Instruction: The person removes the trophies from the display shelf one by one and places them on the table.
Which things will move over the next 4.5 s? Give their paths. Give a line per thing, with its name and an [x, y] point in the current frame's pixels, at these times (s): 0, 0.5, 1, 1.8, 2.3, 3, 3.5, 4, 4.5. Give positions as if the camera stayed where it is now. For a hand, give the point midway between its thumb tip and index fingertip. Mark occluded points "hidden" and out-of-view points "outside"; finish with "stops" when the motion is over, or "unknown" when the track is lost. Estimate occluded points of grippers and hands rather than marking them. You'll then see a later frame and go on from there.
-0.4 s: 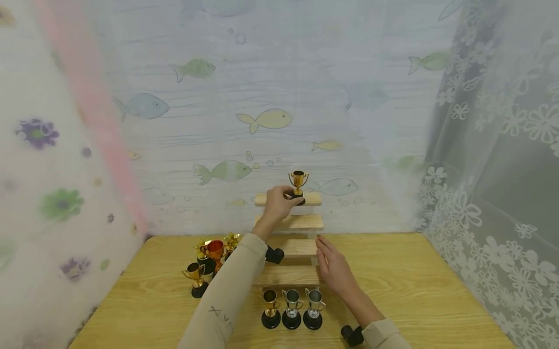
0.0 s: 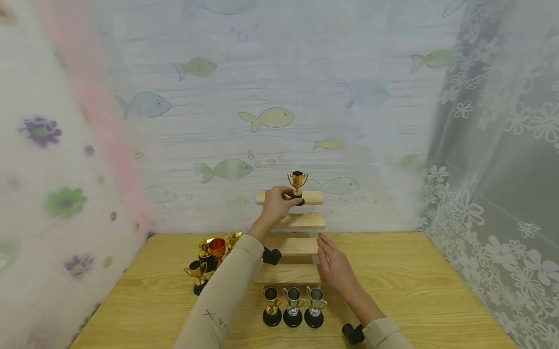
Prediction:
small gold trophy cup with black base: [297, 187] [294, 189] [288, 196] [281, 215] [272, 227] [255, 253] [247, 272] [244, 296] [244, 302]
left hand: [297, 195] [294, 198] [289, 205] [281, 223] [273, 235] [255, 263] [248, 282] [245, 306] [243, 314]

